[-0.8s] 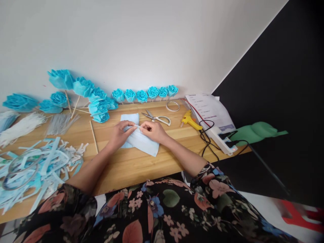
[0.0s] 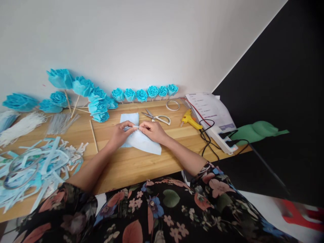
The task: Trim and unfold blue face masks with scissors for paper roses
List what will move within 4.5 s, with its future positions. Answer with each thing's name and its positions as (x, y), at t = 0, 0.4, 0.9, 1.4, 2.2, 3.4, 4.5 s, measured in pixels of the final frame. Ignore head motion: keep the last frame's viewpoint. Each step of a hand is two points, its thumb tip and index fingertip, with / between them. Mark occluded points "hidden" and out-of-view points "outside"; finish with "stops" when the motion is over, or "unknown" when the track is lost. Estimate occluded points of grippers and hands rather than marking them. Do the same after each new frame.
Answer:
left hand: (138, 127)/(134, 129) (137, 128)/(134, 129) (138, 129)/(134, 130) (135, 126)/(134, 127) (138, 128)/(135, 129) (140, 129)/(136, 130) (130, 122)/(130, 125)

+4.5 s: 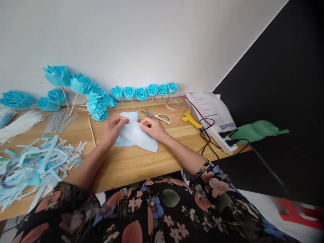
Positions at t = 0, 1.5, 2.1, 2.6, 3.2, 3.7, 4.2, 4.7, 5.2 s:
pale blue face mask: (139, 136) (141, 136) (140, 137) (140, 140) (141, 141) (139, 141) (141, 143) (145, 144) (149, 131)
thin nose wire: hidden hidden hidden (135, 124) (135, 124) (98, 110) (63, 120) hidden hidden
left hand: (129, 120)/(130, 124) (132, 124)/(131, 128) (132, 123)/(128, 124) (134, 123)/(131, 124) (133, 122)/(131, 126) (91, 101)/(89, 103) (60, 115)/(56, 119) (120, 113)/(120, 114) (137, 119)/(136, 116)
right hand: (140, 126)/(141, 127) (139, 127)/(140, 128) (139, 127)/(140, 128) (138, 128)/(140, 131) (139, 128)/(141, 131) (138, 128)/(140, 130) (137, 129)/(139, 131) (137, 131)/(139, 133) (145, 117)/(145, 121)

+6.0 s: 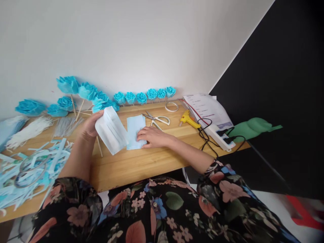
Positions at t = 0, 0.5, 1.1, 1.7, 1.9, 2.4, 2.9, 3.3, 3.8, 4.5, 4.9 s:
white-handled scissors: (156, 119) (156, 119) (156, 119) (156, 119) (156, 119) (160, 121) (161, 109) (153, 115) (156, 117) (155, 119) (151, 124)
pale blue face mask: (111, 130) (124, 144) stops
flat blue face mask stack: (136, 132) (148, 139) (149, 134) (148, 137) stops
pale blue face mask: hidden hidden (125, 138) (140, 123) (134, 120) (124, 115) (126, 117) (128, 118) (137, 125) (130, 120) (131, 123)
left hand: (105, 111)/(106, 112) (123, 119)/(123, 119) (129, 124)/(133, 122) (139, 125)/(140, 122) (138, 124)/(136, 121) (131, 118)/(128, 116) (129, 116)/(127, 113) (132, 120)/(130, 118) (141, 125)/(138, 125) (134, 121)/(130, 124) (136, 123)/(132, 126)
right hand: (142, 148)/(138, 142) (153, 133)/(154, 132) (152, 125)/(154, 129) (149, 121)/(152, 129) (155, 116)/(152, 117) (160, 125)/(161, 119) (163, 110)/(158, 107) (153, 121)/(148, 115) (149, 122)/(151, 116) (150, 126)/(149, 120) (148, 132)/(146, 126)

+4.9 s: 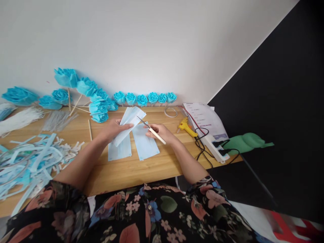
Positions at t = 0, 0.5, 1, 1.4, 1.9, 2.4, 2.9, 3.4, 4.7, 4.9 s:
white-handled scissors: (151, 130) (150, 131) (150, 131) (156, 121) (159, 122) stops
pale blue face mask: (129, 124) (131, 126) (130, 126) (126, 119) (128, 120) (135, 125) (138, 134) (139, 140) (139, 137) (138, 138)
left hand: (134, 126)/(129, 128) (135, 129)/(130, 130) (135, 128)/(130, 130) (131, 122)/(127, 124) (133, 121)/(132, 122) (125, 115)/(126, 107) (136, 123)/(137, 120) (139, 126)/(135, 128) (133, 120)/(131, 123) (133, 120)/(130, 123)
right hand: (145, 135)/(143, 129) (144, 137)/(141, 131) (144, 137)/(142, 132) (152, 127)/(153, 116) (150, 124)/(148, 122) (137, 123)/(138, 123) (138, 127)/(139, 131) stops

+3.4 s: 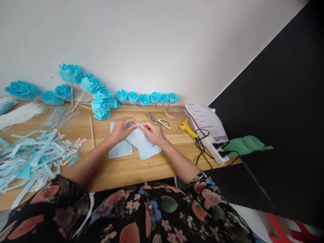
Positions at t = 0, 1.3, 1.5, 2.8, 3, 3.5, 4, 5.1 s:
pale blue face mask: (141, 138) (141, 136) (140, 136) (141, 129) (142, 126) (134, 121) (146, 138) (148, 138)
pale blue face mask: hidden hidden hidden (123, 140) (123, 140) (123, 140) (123, 140) (145, 128)
thin nose wire: hidden (138, 120) (138, 121) (66, 111) hidden hidden hidden hidden
left hand: (141, 124)/(137, 127) (136, 119)/(134, 122) (135, 118)/(133, 121) (72, 106)/(67, 110) (102, 113)/(102, 108) (131, 122)/(129, 115) (113, 129)/(111, 118) (144, 125)/(144, 122)
right hand: (141, 127)/(141, 130) (141, 126)/(142, 129) (141, 126)/(142, 129) (143, 124)/(144, 126) (145, 122)/(145, 126) (152, 116)/(150, 120) (146, 129)/(151, 129) (151, 117)/(151, 120)

